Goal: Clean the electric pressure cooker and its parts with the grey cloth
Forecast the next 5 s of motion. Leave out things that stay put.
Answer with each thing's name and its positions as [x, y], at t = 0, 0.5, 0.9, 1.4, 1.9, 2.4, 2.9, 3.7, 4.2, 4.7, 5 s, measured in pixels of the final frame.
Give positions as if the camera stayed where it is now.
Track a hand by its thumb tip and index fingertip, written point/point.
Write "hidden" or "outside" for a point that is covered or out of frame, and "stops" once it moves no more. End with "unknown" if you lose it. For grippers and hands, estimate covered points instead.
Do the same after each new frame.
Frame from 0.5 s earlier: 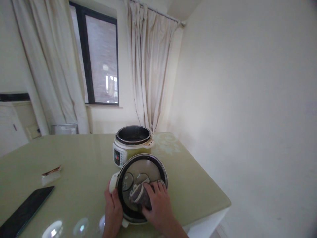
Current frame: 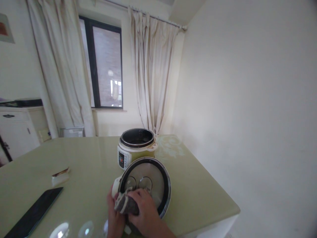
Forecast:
grey striped cloth: [129, 203] [148, 172] [135, 194] [147, 170] [147, 188] [135, 178] [148, 167] [135, 201] [147, 171] [148, 167] [150, 185]
right hand: [130, 213]/[127, 195] [149, 173]/[147, 160] [135, 202]/[132, 185] [147, 173]/[145, 161] [150, 193]/[143, 180] [133, 179]/[131, 168] [147, 166]/[143, 161] [134, 207]/[132, 192] [148, 172]/[146, 161] [148, 169]/[142, 165] [150, 197]/[145, 182]

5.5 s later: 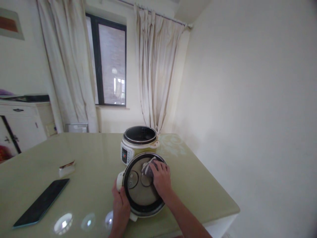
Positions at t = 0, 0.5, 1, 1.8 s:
grey striped cloth: [151, 168] [146, 164] [140, 190] [150, 169]
right hand: [154, 173]/[148, 165] [145, 167]/[140, 159] [138, 202]/[136, 186] [149, 177]/[148, 164]

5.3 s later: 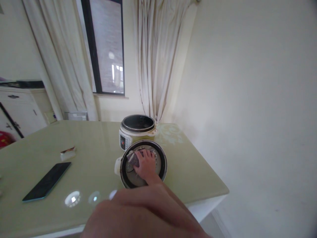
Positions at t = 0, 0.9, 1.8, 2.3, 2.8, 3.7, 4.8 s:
grey striped cloth: [138, 159] [138, 161] [142, 175] [145, 160] [137, 155] [137, 161] [149, 168]
right hand: [133, 165]/[135, 153] [138, 163]/[138, 153] [141, 183]/[141, 171] [145, 164]/[143, 154] [133, 159]/[136, 149] [132, 167]/[134, 157] [150, 173]/[146, 162]

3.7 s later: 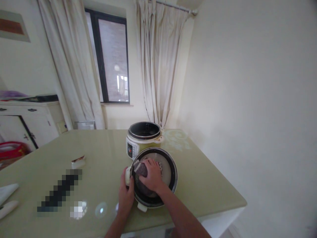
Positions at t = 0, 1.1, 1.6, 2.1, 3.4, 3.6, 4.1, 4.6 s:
grey striped cloth: [145, 169] [156, 177] [143, 172] [155, 165] [150, 178] [153, 163] [147, 186] [162, 166]
right hand: [140, 176]/[141, 165] [158, 182]/[153, 171] [138, 178]/[140, 167] [157, 164]/[156, 155] [152, 187]/[148, 168] [151, 168]/[151, 155] [146, 194]/[144, 179] [158, 170]/[156, 159]

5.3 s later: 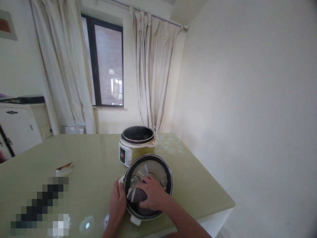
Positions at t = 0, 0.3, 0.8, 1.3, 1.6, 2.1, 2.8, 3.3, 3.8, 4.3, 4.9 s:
grey striped cloth: [139, 194] [153, 181] [138, 169] [139, 194] [145, 192] [148, 162] [141, 193] [136, 190] [155, 163] [134, 182] [151, 169]
right hand: [138, 204]/[135, 187] [155, 187]/[149, 173] [134, 175]/[132, 163] [135, 211]/[136, 187] [148, 206]/[147, 178] [148, 171]/[147, 153] [143, 207]/[140, 181] [142, 204]/[136, 182] [160, 170]/[154, 155] [138, 195]/[131, 177] [153, 175]/[152, 157]

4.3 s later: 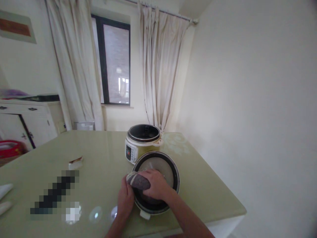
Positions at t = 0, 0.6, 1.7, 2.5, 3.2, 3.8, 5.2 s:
round pressure cooker lid: [156, 183] [154, 183] [154, 183] [156, 182] [154, 183] [155, 180] [151, 178]
grey striped cloth: [140, 181] [156, 169] [162, 181] [165, 184] [158, 182] [155, 178] [154, 178]
left hand: [128, 180]/[130, 176] [128, 179]/[131, 175] [160, 177]/[156, 170] [170, 189]/[169, 182] [164, 189]/[175, 178] [165, 183]/[171, 171] [162, 188]/[164, 172]
right hand: [143, 193]/[137, 175] [158, 175]/[158, 157] [175, 181]/[173, 175] [178, 181]/[174, 178] [177, 181]/[172, 179] [176, 179]/[171, 178] [173, 179]/[169, 182]

